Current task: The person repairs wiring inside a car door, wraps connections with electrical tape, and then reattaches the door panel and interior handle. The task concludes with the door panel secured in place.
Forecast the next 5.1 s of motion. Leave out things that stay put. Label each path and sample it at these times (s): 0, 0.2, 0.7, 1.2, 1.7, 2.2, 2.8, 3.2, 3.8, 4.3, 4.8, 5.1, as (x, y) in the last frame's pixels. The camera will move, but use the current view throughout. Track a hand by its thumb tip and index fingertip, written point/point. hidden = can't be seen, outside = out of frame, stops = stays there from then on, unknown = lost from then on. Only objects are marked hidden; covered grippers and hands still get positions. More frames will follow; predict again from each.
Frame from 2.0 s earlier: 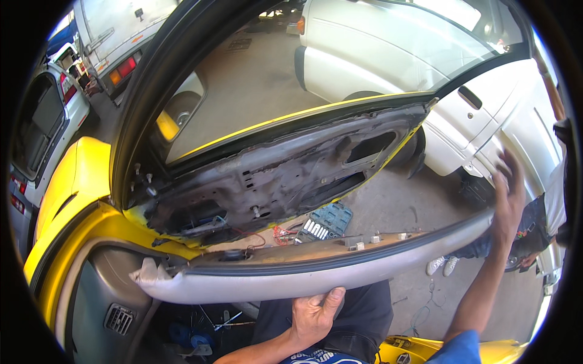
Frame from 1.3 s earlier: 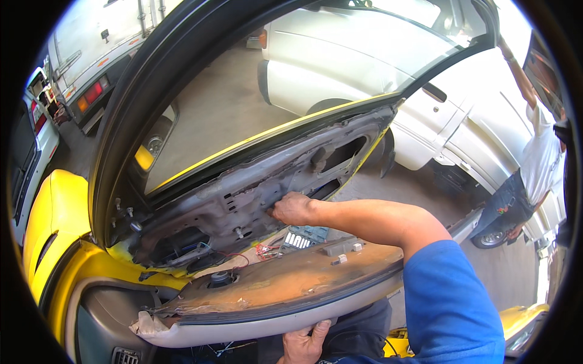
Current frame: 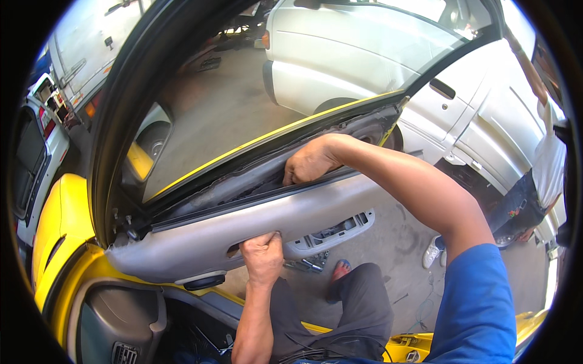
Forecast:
gray door trim panel: (269, 227) (273, 224) (290, 214) (289, 205) (288, 189) (308, 181) (284, 192) (292, 192) (291, 189) (293, 188) (276, 190) (275, 190)
left hand: (276, 231)/(280, 230) (273, 227)/(276, 231) (268, 222)/(270, 230) (270, 220)/(273, 221) (271, 214)/(268, 216) (285, 213)/(276, 213) (284, 215)/(279, 215) (286, 217)/(280, 218) (280, 209)/(272, 211) (281, 210)/(276, 210) (295, 204)/(291, 201) (292, 207)/(289, 204)
right hand: (304, 190)/(291, 201) (302, 185)/(290, 195) (332, 238)/(349, 243) (320, 196)/(301, 200) (329, 182)/(313, 184) (341, 168)/(329, 168) (313, 228)/(315, 226) (304, 219)/(297, 222) (298, 214)/(305, 221) (301, 216)/(307, 223) (311, 216)/(315, 221) (311, 215)/(312, 220)

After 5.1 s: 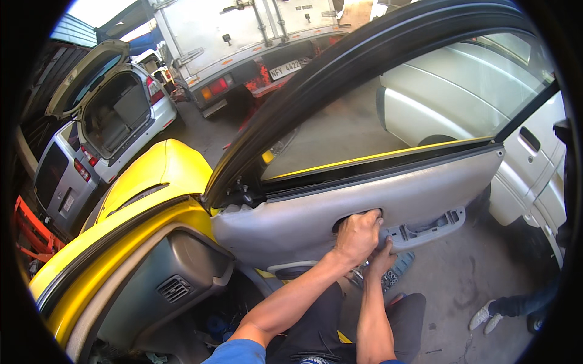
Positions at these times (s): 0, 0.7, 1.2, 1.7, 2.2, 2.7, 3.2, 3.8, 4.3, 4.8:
gray door trim panel: (369, 206) (389, 205) (378, 202) (379, 203) (381, 202) (378, 201) (370, 201) (403, 201) (401, 196) (411, 191)
yellow car door: (373, 164) (373, 164) (373, 164) (373, 164) (373, 164) (383, 144) (374, 147) (400, 151) (412, 148) (426, 148)
left hand: (379, 221)/(378, 218) (364, 209)/(363, 210) (355, 210)/(351, 213) (352, 211)/(347, 212) (354, 211)/(348, 212) (349, 214)/(345, 214) (347, 219)/(345, 220) (350, 221)/(346, 222) (348, 205)/(347, 207) (339, 213)/(338, 214)
right hand: (392, 237)/(391, 244) (412, 261)/(399, 256) (392, 259)/(378, 254) (391, 258)/(380, 251) (395, 255)/(385, 248) (398, 254)/(388, 249) (394, 251)/(387, 247) (496, 157)/(491, 151) (488, 145)/(485, 153) (492, 142)/(481, 149)

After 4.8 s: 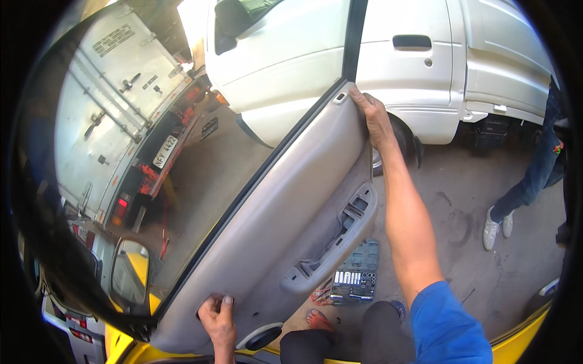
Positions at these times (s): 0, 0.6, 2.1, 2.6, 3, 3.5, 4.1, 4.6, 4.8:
gray door trim panel: (273, 241) (282, 231) (310, 227) (301, 244) (269, 254) (252, 270) (243, 279) (248, 268) (248, 270)
yellow car door: (241, 196) (250, 208) (231, 208) stops
left hand: (228, 299)/(228, 300) (239, 302)/(240, 306) (233, 305)/(234, 314) (236, 313)/(236, 313) (237, 302)/(235, 305) (235, 279)/(232, 272) (241, 277)/(241, 271) (236, 278)/(235, 272) (234, 278)/(232, 273)
right hand: (354, 90)/(349, 107) (353, 95)/(356, 106) (341, 129)/(348, 107) (339, 143)/(355, 121) (344, 159)/(355, 149) (235, 303)/(242, 302) (237, 296)/(244, 297) (240, 297)/(246, 299) (252, 280)/(256, 279)

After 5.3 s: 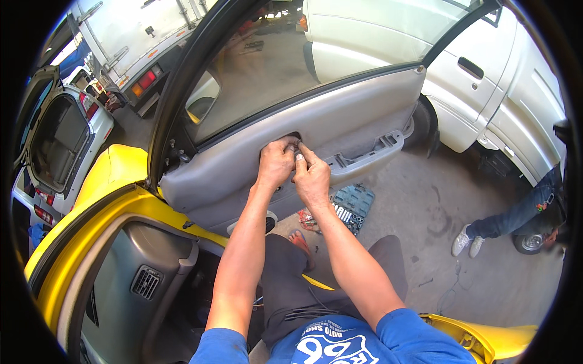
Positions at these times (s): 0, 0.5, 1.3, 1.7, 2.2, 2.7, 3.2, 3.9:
gray door trim panel: (310, 146) (276, 163) (275, 172) (282, 167) (276, 167) (304, 150) (310, 147) (277, 183)
left hand: (290, 147)/(296, 142) (300, 130)/(303, 148) (233, 205)/(199, 218) (233, 244)/(233, 247) (221, 235)/(232, 231) (211, 218)/(195, 225) (289, 150)/(292, 143) (293, 140)/(292, 137)
right hand: (300, 155)/(301, 142) (296, 142)/(304, 139) (301, 138)/(306, 141) (305, 138)/(311, 141) (312, 140)/(317, 141) (300, 144)/(305, 145) (292, 149)/(299, 144) (335, 203)/(335, 189)

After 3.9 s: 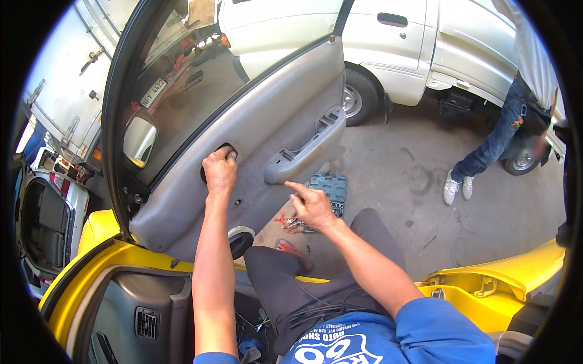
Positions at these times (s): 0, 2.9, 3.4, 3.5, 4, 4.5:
gray interior door handle: hidden (225, 313) (259, 303) (260, 303) (266, 296) (265, 296)
left hand: (232, 153)/(232, 150) (214, 321)/(208, 313) (243, 307)/(244, 307) (244, 306)/(245, 306) (264, 295)/(257, 285) (259, 286)/(259, 278)
right hand: (293, 197)/(288, 183) (244, 147)/(238, 142) (242, 145)/(239, 141) (241, 145)/(239, 142) (242, 147)/(239, 144) (243, 149)/(245, 148)

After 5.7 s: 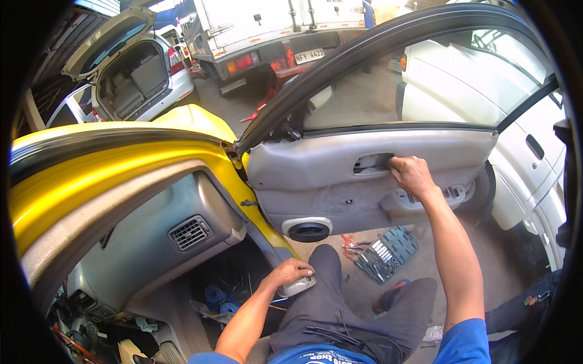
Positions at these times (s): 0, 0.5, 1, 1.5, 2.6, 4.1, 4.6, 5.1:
gray interior door handle: (297, 283) (300, 287) (341, 230) (369, 192) (389, 195) (401, 181) stops
left hand: (311, 274)/(312, 271) (301, 276)/(304, 273) (350, 239)/(340, 223) (377, 190)/(375, 179) (396, 197)/(382, 186) (412, 178)/(395, 177) (412, 175)/(401, 176) (411, 179)/(400, 174)
right hand: (392, 168)/(392, 167) (393, 167)/(391, 162) (394, 170)/(390, 163) (391, 172)/(389, 170) (407, 178)/(391, 170) (421, 173)/(406, 171) (422, 173)/(408, 166) (424, 171)/(411, 165)

